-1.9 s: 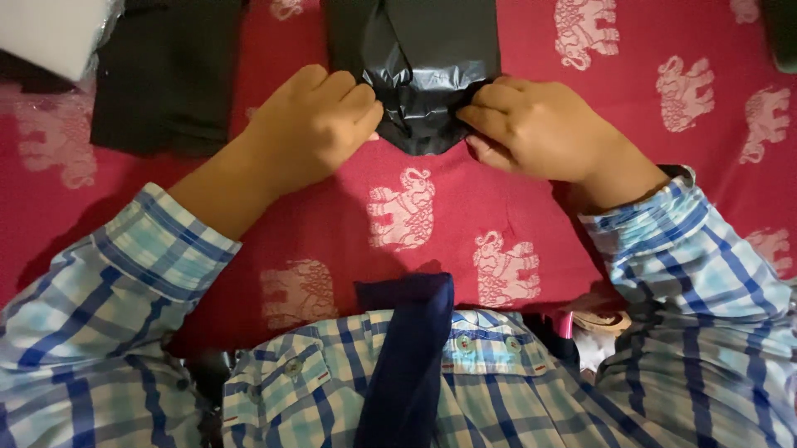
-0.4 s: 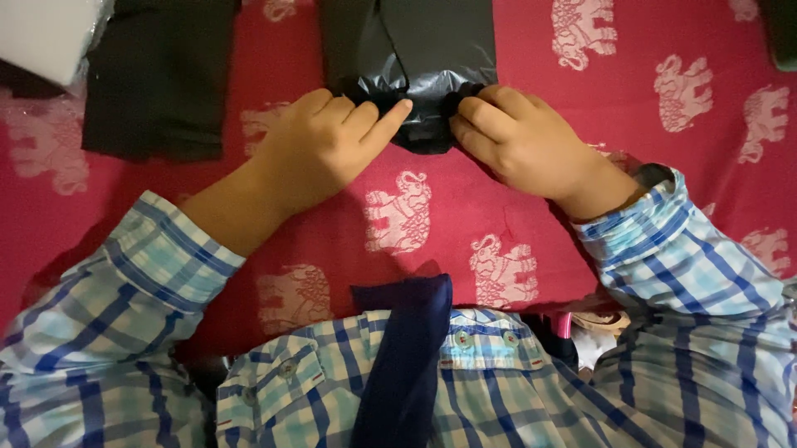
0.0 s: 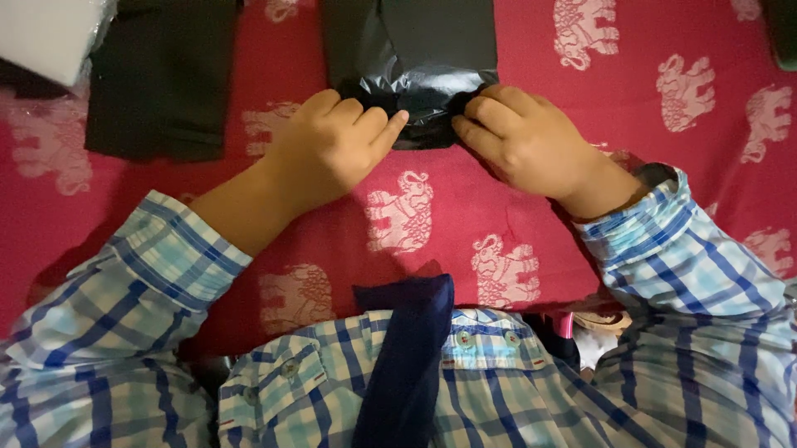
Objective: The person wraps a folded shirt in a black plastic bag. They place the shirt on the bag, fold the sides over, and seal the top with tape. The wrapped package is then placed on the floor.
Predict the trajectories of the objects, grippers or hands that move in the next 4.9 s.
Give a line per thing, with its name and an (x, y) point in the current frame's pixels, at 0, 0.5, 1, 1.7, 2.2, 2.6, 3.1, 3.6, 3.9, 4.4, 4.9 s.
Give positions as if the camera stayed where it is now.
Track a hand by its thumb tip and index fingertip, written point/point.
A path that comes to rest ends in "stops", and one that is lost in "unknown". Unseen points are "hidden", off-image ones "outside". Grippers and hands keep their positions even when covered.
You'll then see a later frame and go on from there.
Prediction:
left hand: (385, 131)/(403, 119) (376, 126)/(393, 126) (389, 142)/(385, 146) (395, 153)/(370, 143) (393, 148)/(370, 142) (397, 138)/(380, 135) (393, 133)/(409, 102) (395, 137)/(418, 97) (401, 132)/(401, 118) (403, 119)/(398, 123) (390, 117)/(392, 112)
right hand: (467, 137)/(453, 120) (449, 147)/(454, 123) (458, 133)/(455, 131) (466, 134)/(467, 138) (465, 135)/(458, 118) (463, 136)/(461, 128) (463, 131)/(453, 108) (459, 131)/(453, 124) (460, 131)/(451, 115) (463, 123)/(453, 121) (465, 133)/(448, 119)

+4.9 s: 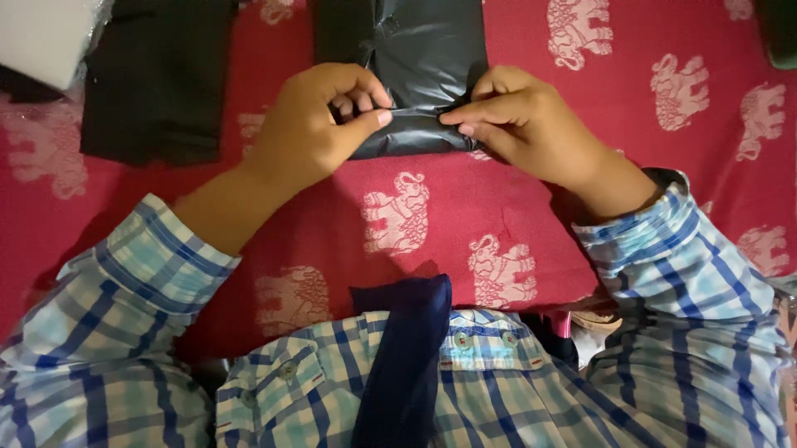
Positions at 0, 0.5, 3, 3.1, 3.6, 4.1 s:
black plastic-wrapped package: (400, 60) (406, 63) (418, 21) (420, 20) (412, 23) (401, 50)
left hand: (386, 115)/(388, 110) (391, 115)/(394, 119) (393, 137)/(404, 119) (395, 134)/(406, 118) (396, 138)/(406, 119) (392, 129)/(400, 116)
right hand: (462, 130)/(444, 116) (474, 141)/(446, 115) outside outside outside (555, 27)/(564, 31)

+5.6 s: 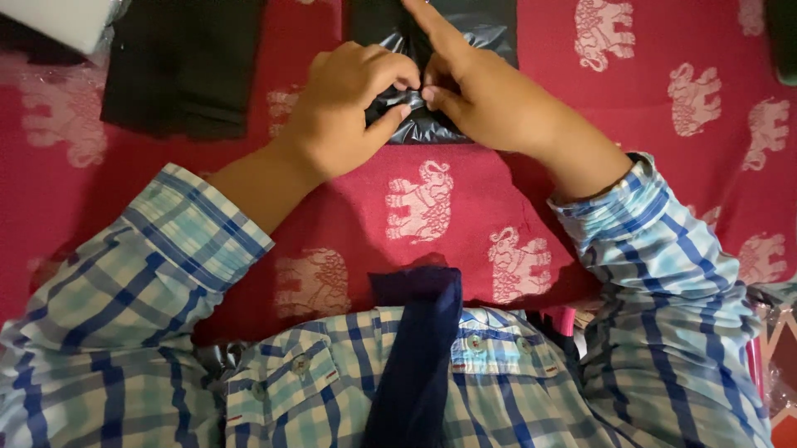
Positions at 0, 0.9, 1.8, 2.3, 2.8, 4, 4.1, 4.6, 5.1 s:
black plastic-wrapped package: (431, 52) (426, 54) (428, 55) (430, 52) (424, 47) (420, 33) (421, 51) (421, 34) (413, 37)
left hand: (403, 108)/(412, 87) (409, 114)/(399, 107) (415, 112)/(412, 104) (410, 111)/(410, 105) (406, 117)/(403, 111) (280, 9)/outside (333, 58)/(336, 13) (335, 56)/(349, 5) (394, 130)/(400, 44)
right hand: (429, 95)/outside (422, 99)/outside (439, 98)/(435, 18) (441, 100)/(439, 39) (415, 102)/(446, 46) (458, 105)/(446, 26) (483, 44)/outside (510, 16)/outside (403, 119)/(410, 25)

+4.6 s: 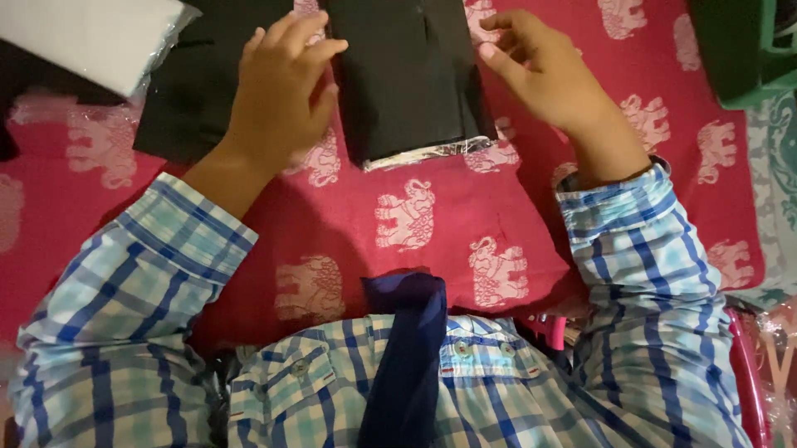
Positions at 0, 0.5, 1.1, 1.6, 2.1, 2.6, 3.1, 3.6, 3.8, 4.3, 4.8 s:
black plastic-wrapped package: (408, 68) (401, 71) (410, 80) (410, 80) (413, 70) (409, 73) (401, 68) (398, 54) (406, 56) (420, 47) (412, 43)
left hand: (332, 89)/(344, 46) (387, 154)/(390, 78) (383, 166)/(396, 74) (388, 171)/(407, 91) (368, 153)/(407, 95) (362, 151)/(408, 95) (393, 163)/(414, 89) (448, 161)/(462, 97) (453, 137)/(428, 103) (455, 157)/(465, 137) (335, 120)/(373, 81)
right hand: (487, 52)/(485, 25) (394, 143)/(397, 61) (390, 193)/(394, 164) (419, 148)/(416, 136) (416, 175)/(395, 163) (397, 163)/(409, 166) (448, 173)/(443, 170) (477, 123)/(499, 115) (474, 130)/(505, 130) (454, 150)/(483, 116) (423, 131)/(381, 60)

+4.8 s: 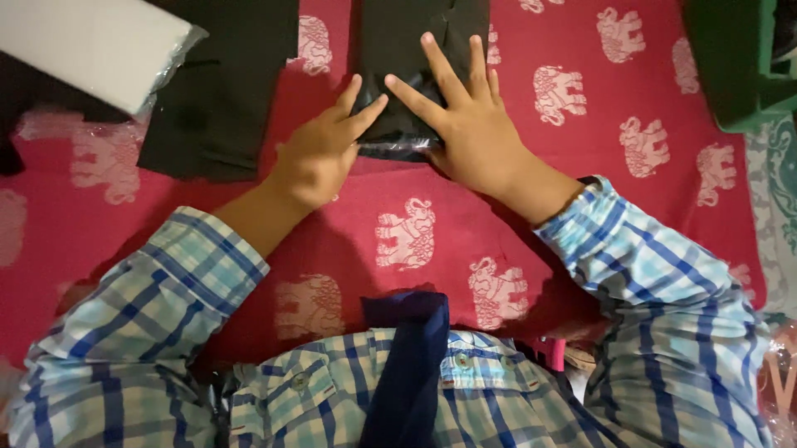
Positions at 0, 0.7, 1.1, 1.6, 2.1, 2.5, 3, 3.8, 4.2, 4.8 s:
black plastic-wrapped package: (421, 65) (423, 64) (420, 65) (425, 66) (431, 69) (434, 71) (435, 75) (444, 66) stops
left hand: (346, 136)/(383, 100) (376, 144)/(389, 103) (364, 128)/(394, 113) (422, 124)/(416, 123) (410, 142)/(407, 143) (413, 120)/(406, 139) (409, 147)/(392, 149) (377, 142)/(368, 144) (385, 106)/(377, 115) (406, 111)/(392, 105)
right hand: (430, 148)/(391, 80) (397, 138)/(402, 99) (422, 121)/(422, 117) (435, 152)/(428, 144) (438, 152)/(429, 150) (434, 151)/(433, 152) (435, 152)/(433, 146) (450, 149)/(418, 128) stops

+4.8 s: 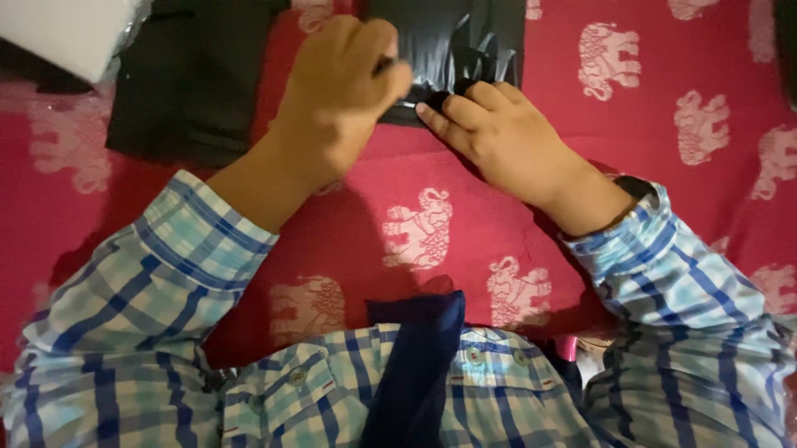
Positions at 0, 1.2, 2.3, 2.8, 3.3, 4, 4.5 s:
left hand: (402, 89)/(387, 83) (410, 125)/(452, 102) (459, 139)/(488, 88) (467, 143)/(494, 93) (457, 140)/(485, 91) (456, 143)/(484, 90) (474, 144)/(499, 89)
right hand: (450, 132)/(420, 104) (487, 103)/(504, 84) (516, 105)/(543, 114) (526, 99)/(554, 109) (514, 84)/(536, 82) (510, 98)/(526, 93) (543, 90)/(517, 81)

